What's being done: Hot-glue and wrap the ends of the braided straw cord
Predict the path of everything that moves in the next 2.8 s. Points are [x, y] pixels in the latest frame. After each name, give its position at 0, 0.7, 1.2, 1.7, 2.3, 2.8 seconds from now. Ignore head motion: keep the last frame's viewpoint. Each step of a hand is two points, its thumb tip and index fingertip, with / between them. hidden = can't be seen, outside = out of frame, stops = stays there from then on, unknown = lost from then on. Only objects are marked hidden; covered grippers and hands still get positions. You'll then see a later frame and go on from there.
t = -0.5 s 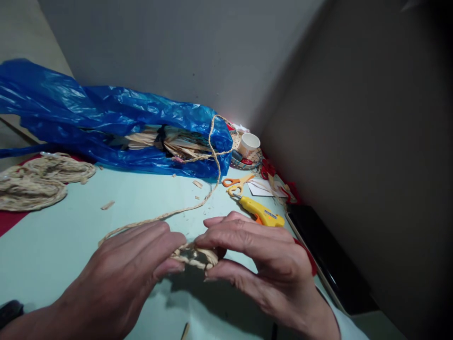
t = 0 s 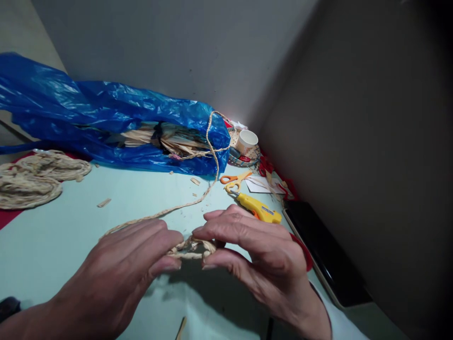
braided straw cord with coiled end: [190, 250] [187, 248] [186, 246] [192, 238] [187, 250] [190, 249]
left hand: [173, 253]/[178, 259] [173, 254]/[177, 262] [176, 249]/[176, 269] [183, 239]/[175, 274] [181, 250]/[171, 274] [175, 258]/[173, 266]
right hand: [202, 269]/[193, 244] [199, 250]/[197, 245] [202, 244]/[195, 243] [208, 233]/[201, 233] [200, 244]/[200, 252] [190, 288]/[192, 231]

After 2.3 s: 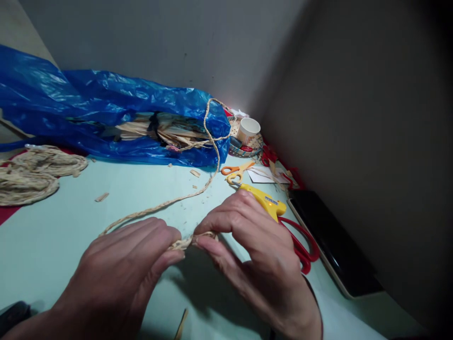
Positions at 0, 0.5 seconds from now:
left hand: [177, 243]/[170, 267] [171, 251]/[171, 259]
right hand: [197, 236]/[198, 245] [185, 283]/[187, 222]

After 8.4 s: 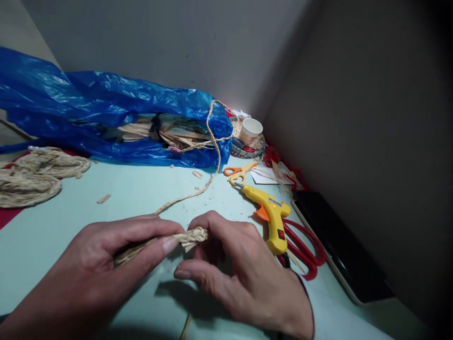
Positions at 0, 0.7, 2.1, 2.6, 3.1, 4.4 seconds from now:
braided straw cord with coiled end: [181, 239] [185, 257] hidden [162, 214] [142, 222] [149, 215]
left hand: [179, 236]/[179, 240] [188, 251]/[197, 268] unknown
right hand: [172, 267]/[192, 254] [186, 261]/[219, 291] [273, 185]/[259, 201] [197, 223]/[199, 254] [175, 217]/[197, 260] [197, 239]/[201, 269]

